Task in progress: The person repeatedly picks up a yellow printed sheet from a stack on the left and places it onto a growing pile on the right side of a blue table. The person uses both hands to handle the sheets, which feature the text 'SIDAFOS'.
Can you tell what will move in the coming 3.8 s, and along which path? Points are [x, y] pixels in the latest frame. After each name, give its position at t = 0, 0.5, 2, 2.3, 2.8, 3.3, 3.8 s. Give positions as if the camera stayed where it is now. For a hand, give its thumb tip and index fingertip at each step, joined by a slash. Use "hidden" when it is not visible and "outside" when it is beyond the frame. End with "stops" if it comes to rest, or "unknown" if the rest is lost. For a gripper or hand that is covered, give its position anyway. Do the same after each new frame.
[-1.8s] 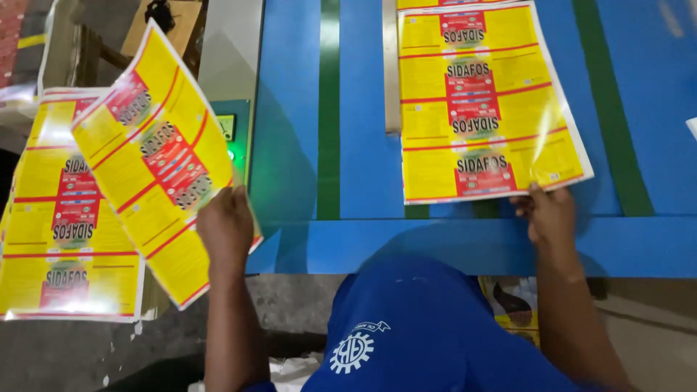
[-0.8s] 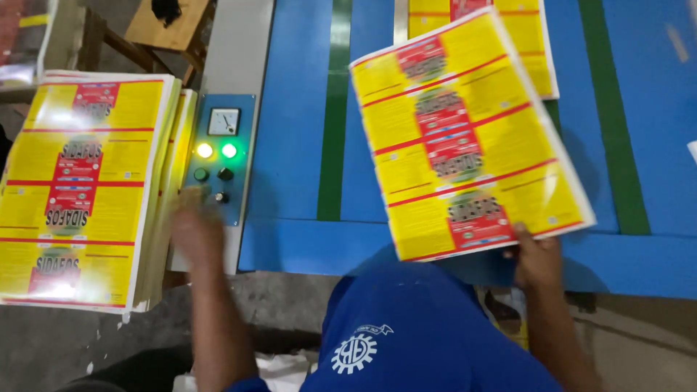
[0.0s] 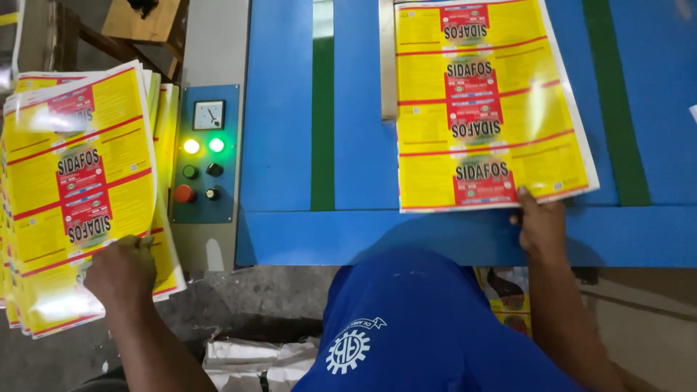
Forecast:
yellow SIDAFOS printed sheet: [479, 100] [459, 43] hidden hidden hidden hidden hidden
yellow SIDAFOS printed sheet: [83, 196] [157, 186] [470, 96] [463, 62] [460, 9] [460, 9] hidden
yellow SIDAFOS printed sheet: hidden [75, 216] [91, 189] [85, 183] [267, 162] [427, 106] [489, 117]
yellow SIDAFOS printed sheet: hidden hidden hidden [80, 195] [80, 195] [80, 195] [81, 172]
left hand: [145, 238]/[135, 246] [271, 193]/[267, 192] [161, 219]/[153, 223] [127, 205]/[127, 211] [365, 154]/[359, 159] [243, 228]/[181, 218] [167, 238]/[152, 254]
right hand: [521, 187]/[525, 179] [443, 191]/[440, 177] [530, 191]/[527, 186] [525, 146]/[519, 144] [377, 210]/[376, 171] [519, 198]/[517, 193] [550, 225]/[548, 217]

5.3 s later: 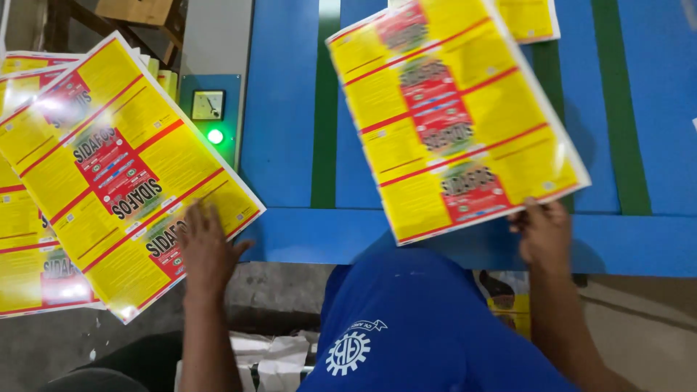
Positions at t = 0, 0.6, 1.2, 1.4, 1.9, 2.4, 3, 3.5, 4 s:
yellow SIDAFOS printed sheet: [441, 109] [497, 101] [490, 12] [490, 12] [490, 12] hidden hidden hidden hidden
yellow SIDAFOS printed sheet: [118, 174] [108, 135] [235, 85] [328, 93] [377, 130] [499, 110] [467, 2] stops
yellow SIDAFOS printed sheet: [30, 245] [30, 245] [30, 245] [30, 245] [30, 245] [105, 164] [163, 144] [311, 125] [483, 135]
left hand: [252, 243]/[208, 205] [163, 206]/[166, 206] [299, 180]/[301, 166] [394, 198]/[393, 183] [183, 235]/[134, 240] [159, 221]/[158, 232] [248, 174]/[244, 171] [402, 166]/[387, 149] [139, 244]/[80, 266]
right hand: [528, 197]/[526, 195] [543, 206]/[541, 198] [461, 172]/[461, 155] [433, 175]/[430, 160] [546, 212]/[550, 199] [572, 228]/[574, 218] [541, 138]/[539, 131] [410, 190]/[404, 183] [551, 245]/[550, 242]

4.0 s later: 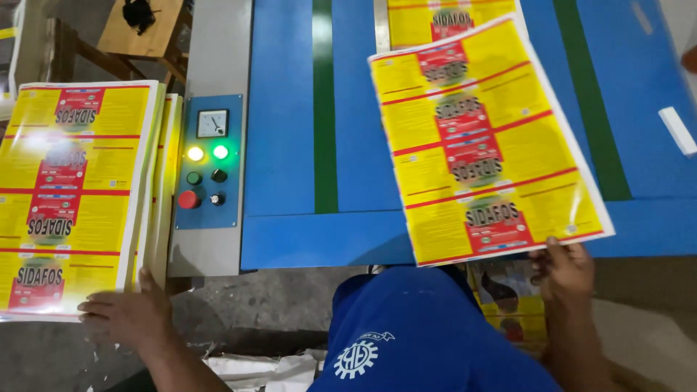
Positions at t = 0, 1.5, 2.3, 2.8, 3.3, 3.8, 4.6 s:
yellow SIDAFOS printed sheet: [474, 139] [454, 3] hidden hidden hidden hidden hidden
yellow SIDAFOS printed sheet: [61, 193] [308, 189] [510, 121] [480, 70] [440, 5] outside hidden
yellow SIDAFOS printed sheet: hidden [93, 190] [93, 190] [91, 198] [85, 193] [287, 124] [479, 79]
yellow SIDAFOS printed sheet: hidden hidden hidden hidden hidden [75, 165] [76, 180]
left hand: [144, 271]/[86, 299] [404, 186]/[398, 183] [140, 289]/[113, 289] [87, 329]/[78, 334] [138, 317]/[132, 309] [389, 163]/[385, 156] [132, 273]/[131, 281]
right hand: [549, 239]/[548, 236] [389, 226]/[387, 213] [564, 218]/[562, 212] [531, 155]/[532, 149] [478, 72]/[475, 73] [391, 174]/[385, 183] [531, 167]/[529, 161]

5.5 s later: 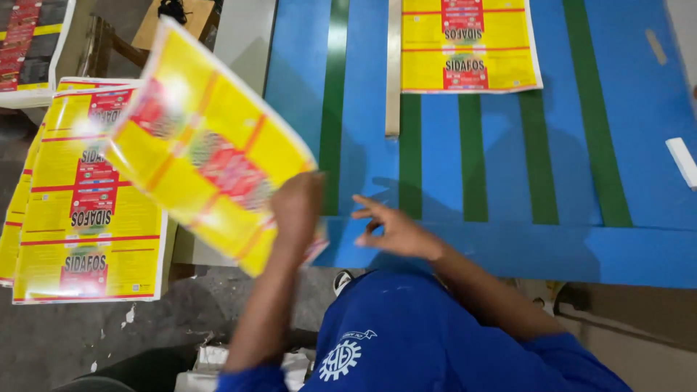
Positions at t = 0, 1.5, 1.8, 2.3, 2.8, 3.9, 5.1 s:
yellow SIDAFOS printed sheet: [223, 169] [462, 32] [462, 32] [462, 32] hidden hidden hidden
yellow SIDAFOS printed sheet: [94, 191] [148, 199] [284, 183] [482, 133] [481, 112] [470, 24] hidden
yellow SIDAFOS printed sheet: hidden [80, 175] [80, 175] [80, 175] [110, 160] [366, 139] [475, 57]
yellow SIDAFOS printed sheet: hidden hidden hidden hidden hidden [93, 175] [142, 172]
left hand: [316, 182]/[314, 187] [220, 230]/[217, 238] [389, 192]/[385, 187] [175, 226]/[120, 233] [150, 258]/[128, 274] [357, 194]/[340, 168] [195, 236]/[193, 235]
right hand: [361, 241]/[356, 201] [458, 174]/[460, 170] [376, 238]/[374, 218] [534, 230]/[530, 228] [515, 197]/[511, 194] [460, 206]/[454, 209] [489, 177]/[490, 167]

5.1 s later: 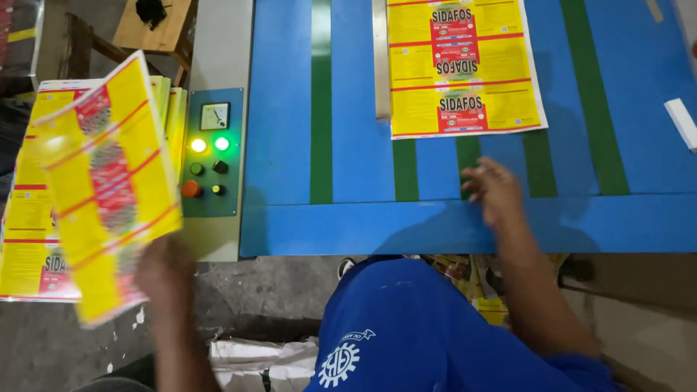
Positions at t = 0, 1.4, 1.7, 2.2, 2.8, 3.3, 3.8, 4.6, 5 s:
yellow SIDAFOS printed sheet: [111, 187] [464, 118] [462, 71] [395, 61] [395, 61] hidden hidden hidden hidden
yellow SIDAFOS printed sheet: [33, 212] [73, 179] [79, 179] [235, 176] [423, 134] [452, 105] [442, 32] [442, 32] hidden
yellow SIDAFOS printed sheet: hidden hidden hidden [41, 197] [41, 197] [74, 169] [85, 178] [403, 130] [455, 129]
yellow SIDAFOS printed sheet: hidden hidden hidden hidden hidden hidden outside outside [61, 172]
left hand: [179, 245]/[178, 244] [110, 275]/[112, 284] [121, 252]/[120, 261] [352, 195]/[349, 195] [153, 234]/[107, 243] [107, 267]/[108, 279] [170, 230]/[169, 227] [179, 215]/[172, 208] [133, 270]/[130, 287]
right hand: [478, 168]/[479, 158] [532, 212]/[531, 205] [522, 148]/[519, 141] [376, 235]/[370, 210] [528, 227]/[525, 219] [516, 207]/[514, 199] [480, 165]/[482, 156] [504, 215]/[500, 213] [531, 233]/[530, 224]

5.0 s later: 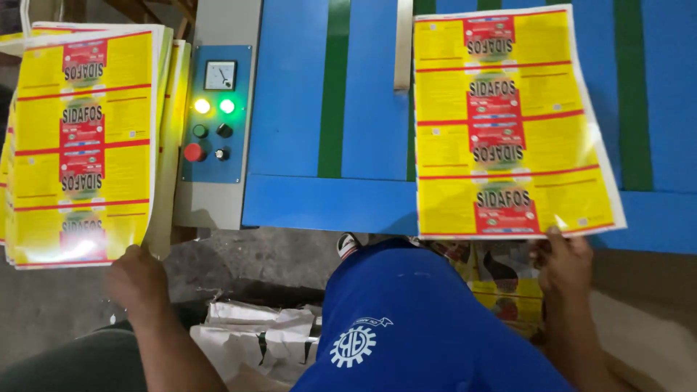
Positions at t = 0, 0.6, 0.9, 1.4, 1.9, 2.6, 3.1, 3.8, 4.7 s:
yellow SIDAFOS printed sheet: [502, 122] [483, 24] [483, 24] [483, 24] hidden hidden hidden hidden hidden
yellow SIDAFOS printed sheet: [83, 149] [93, 175] [250, 176] [453, 109] [500, 110] [491, 17] [491, 17] hidden hidden
yellow SIDAFOS printed sheet: hidden [18, 232] [18, 232] [18, 232] [104, 152] [208, 161] [359, 120] [507, 124] [478, 11]
yellow SIDAFOS printed sheet: hidden hidden hidden hidden hidden [90, 176] [90, 176] [98, 148] [273, 151]
left hand: [145, 248]/[142, 264] [184, 216]/[188, 211] [376, 176]/[370, 177] [223, 184]/[192, 177] [161, 228]/[147, 241] [276, 181]/[277, 174] [336, 163]/[316, 147] [163, 220]/[158, 235] [419, 182]/[413, 169]
right hand: [552, 228]/[551, 220] [516, 149]/[515, 141] [385, 217]/[384, 186] [531, 200]/[525, 199] [545, 213]/[540, 207] [455, 177]/[450, 167] [452, 179]/[448, 183] [553, 232]/[552, 225] [405, 205]/[407, 179]

